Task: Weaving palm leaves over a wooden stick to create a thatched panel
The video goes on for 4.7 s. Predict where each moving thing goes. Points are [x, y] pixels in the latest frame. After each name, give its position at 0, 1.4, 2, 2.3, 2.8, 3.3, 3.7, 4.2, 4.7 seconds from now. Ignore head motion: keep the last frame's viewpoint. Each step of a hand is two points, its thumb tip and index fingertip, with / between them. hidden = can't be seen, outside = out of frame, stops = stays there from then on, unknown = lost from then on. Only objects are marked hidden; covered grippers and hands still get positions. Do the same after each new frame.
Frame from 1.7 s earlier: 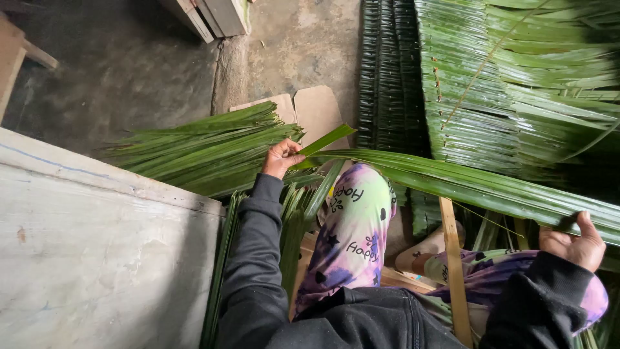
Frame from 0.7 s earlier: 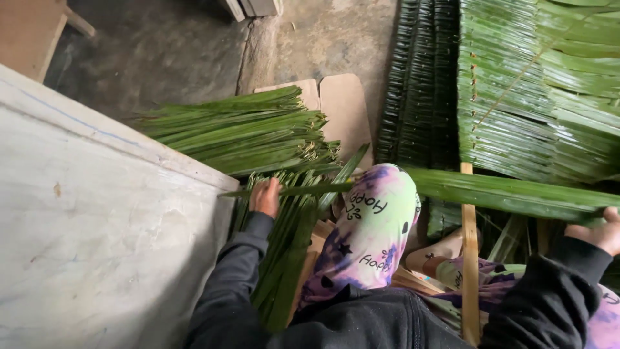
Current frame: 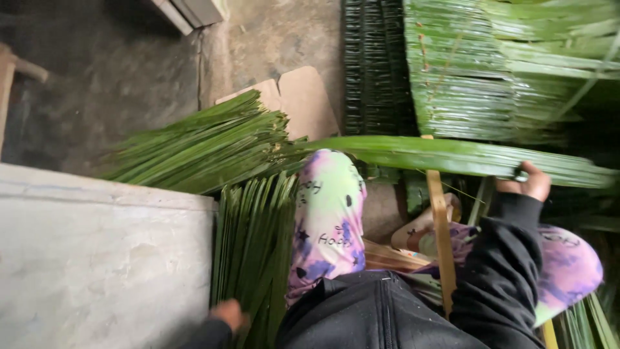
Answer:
long green palm leaf: [455, 156] [416, 159] [399, 154] [403, 155] [409, 152] [416, 152] stops
left hand: [246, 316]/[235, 318] [174, 6]/outside [413, 148]/[408, 144] [415, 147]/[412, 144] [415, 142]/[412, 138] [414, 143]/[414, 139] [414, 143]/[410, 139] [416, 142]/[411, 138] [420, 144]/[402, 132]
right hand: [524, 161]/[520, 156] [487, 164]/[486, 165] [444, 150]/[452, 163] [445, 149]/[451, 159] [447, 144]/[454, 158] [442, 148]/[449, 160] stops

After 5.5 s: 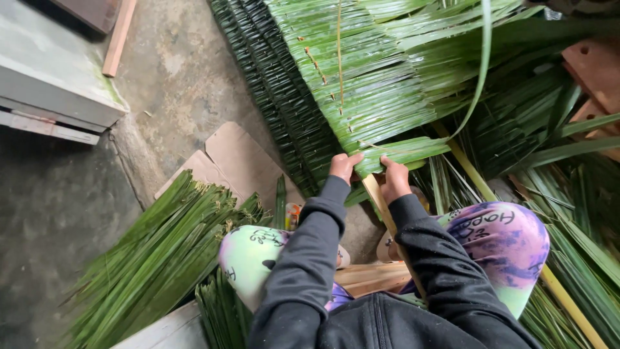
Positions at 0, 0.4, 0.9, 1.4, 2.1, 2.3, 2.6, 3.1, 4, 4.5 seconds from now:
long green palm leaf: [402, 152] [410, 151] [421, 157] [412, 154] [422, 154] [418, 156] [415, 173] [405, 156] [401, 163] [405, 158]
thin stitching strip: [486, 44] [486, 44] [486, 44] [486, 44] [486, 44] [486, 44] [486, 44] [486, 44] [486, 44] [428, 75]
thatched palm leaf panel: [378, 63] [378, 63] [374, 69] [368, 73] stops
left hand: [362, 151]/[355, 154] [365, 156]/[354, 158] [367, 170]/[357, 169] [370, 164]/[352, 165] [372, 163]/[360, 164] [373, 164]/[362, 164] [353, 164]/[360, 172] [348, 160]/[353, 169] [357, 158]/[344, 147] [349, 142]/[347, 142]
right hand: [385, 154]/[395, 160] [381, 160]/[385, 176] [403, 137]/[420, 135] [397, 141]/[415, 141] [439, 131]/[449, 144] [418, 134]/[433, 146] [427, 158]/[438, 173] [416, 140]/[427, 153] [407, 149]/[417, 159] [411, 145]/[414, 156]

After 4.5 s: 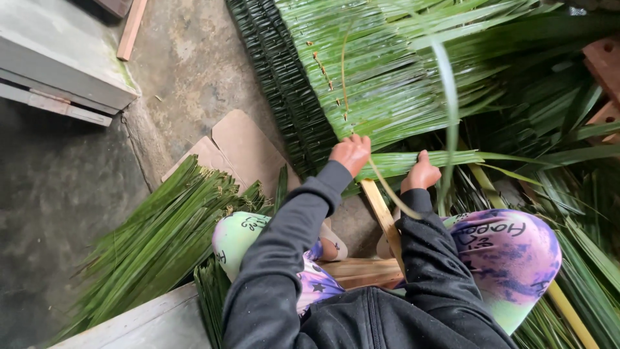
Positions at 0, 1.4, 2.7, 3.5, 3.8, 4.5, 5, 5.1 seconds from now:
long green palm leaf: [417, 161] [413, 169] [415, 178] [412, 157] [411, 154] [416, 138] [408, 145] [412, 143]
thin stitching strip: [448, 82] [491, 56] [491, 56] [491, 56] [491, 56] [491, 56] [491, 56] [385, 49]
thatched palm leaf panel: [392, 68] [392, 68] [392, 68] [390, 86] [392, 84] [394, 69] [385, 57] [385, 55]
flat wooden stick: [384, 218] [384, 218] [384, 218] [384, 218] [384, 218] [381, 204] [374, 208] [376, 207]
left hand: [359, 142]/[358, 142] [349, 158]/[361, 160] [359, 182]/[351, 164] [355, 172]/[360, 180] [353, 166]/[359, 175] [367, 139]/[363, 139] [334, 114]/[329, 105] [349, 110]/[341, 99]
right hand: [423, 148]/[426, 159] [426, 153]/[433, 166] [428, 164]/[439, 177] [420, 144]/[430, 151] [423, 133]/[429, 142] [386, 129]/[391, 138] [368, 145]/[380, 150] [367, 143]/[381, 149]

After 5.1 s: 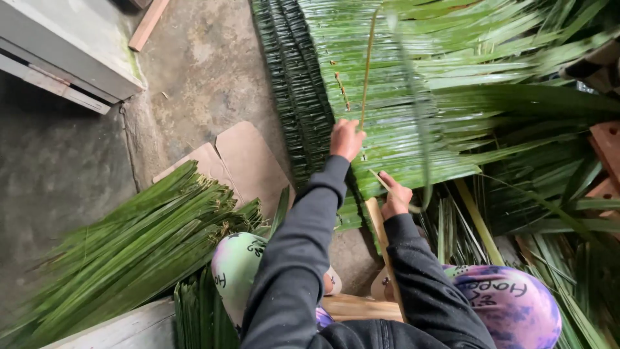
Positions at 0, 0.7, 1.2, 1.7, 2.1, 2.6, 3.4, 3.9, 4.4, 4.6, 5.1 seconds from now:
thin stitching strip: [412, 82] [371, 77] [418, 132] [543, 158] [544, 160] [567, 164] [485, 195] [485, 195] [506, 203] [505, 205] [500, 204]
thatched palm leaf panel: [407, 87] [412, 93] [406, 97] [405, 94] [401, 89] [403, 84] [403, 94] [405, 105] stops
left hand: [365, 134]/[359, 122] [360, 95]/[361, 97] [372, 164]/[370, 164] [378, 170]/[374, 171] [374, 174]/[370, 172] [375, 172]/[375, 169] [365, 214]/[371, 223] [361, 197]/[361, 192] [370, 198]/[366, 194] [373, 194]/[368, 194] [357, 191]/[363, 191]

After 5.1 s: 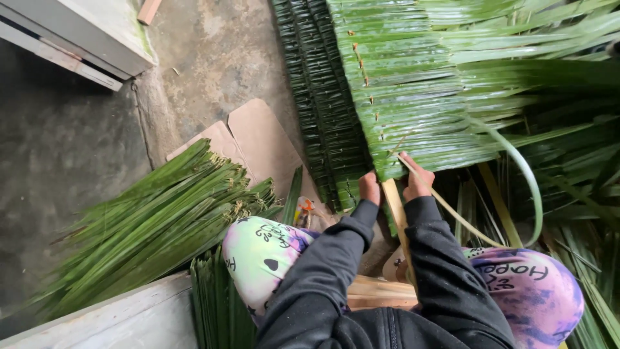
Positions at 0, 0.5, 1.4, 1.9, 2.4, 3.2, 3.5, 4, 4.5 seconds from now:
thin stitching strip: [533, 184] [513, 181] [385, 67] [395, 124] [411, 105] [479, 102] [464, 104] [414, 84] outside
thatched palm leaf panel: [431, 82] [436, 70] [440, 60] [432, 58] [432, 52] [428, 47] [431, 52] [440, 61] [433, 66]
flat wooden stick: [397, 215] [402, 215] [401, 210] [400, 208] [401, 207] [415, 242] [413, 240] [408, 216] [399, 209]
left hand: [375, 170]/[381, 171] [404, 158]/[402, 161] outside [393, 95]/[394, 99] [405, 137]/[399, 135] [442, 195]/[440, 194] [443, 197]/[434, 178] [436, 162]/[426, 150] [514, 302]/[504, 304]
right hand: [401, 146]/[409, 159] [401, 148]/[411, 158] [408, 151]/[416, 158] [404, 150]/[415, 158] [405, 152]/[415, 160] [402, 149]/[405, 157] [407, 139]/[408, 148] [415, 138]/[420, 146] [408, 150]/[410, 149]

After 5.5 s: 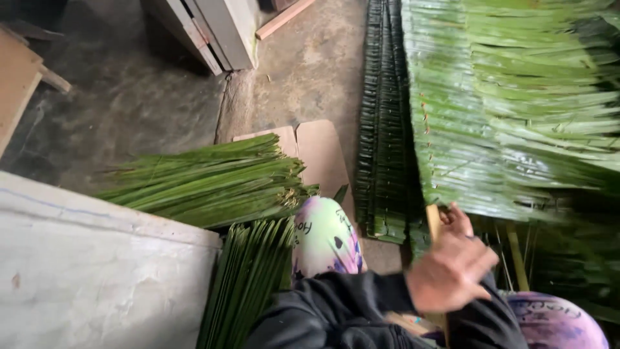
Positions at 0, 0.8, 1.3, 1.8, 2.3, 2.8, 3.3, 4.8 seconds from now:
flat wooden stick: [434, 225] [443, 240] [444, 238] [450, 228] [449, 226] [453, 223] [446, 221] [443, 222]
narrow folded palm leaf: hidden hidden hidden hidden hidden [228, 258] [224, 266] [251, 256]
left hand: [486, 293]/[491, 260] [274, 281]/[256, 263] [251, 279]/[232, 266] [240, 288]/[222, 285] [245, 284]/[227, 285] [226, 276]/[225, 280] [226, 271]/[231, 273] [248, 266]/[241, 267]
right hand: [457, 196]/[445, 202] [450, 217]/[455, 214] [450, 218]/[451, 214] [451, 219]/[450, 207] [454, 201]/[449, 196] [456, 199]/[451, 193] [448, 199]/[443, 194] [444, 199]/[438, 194]

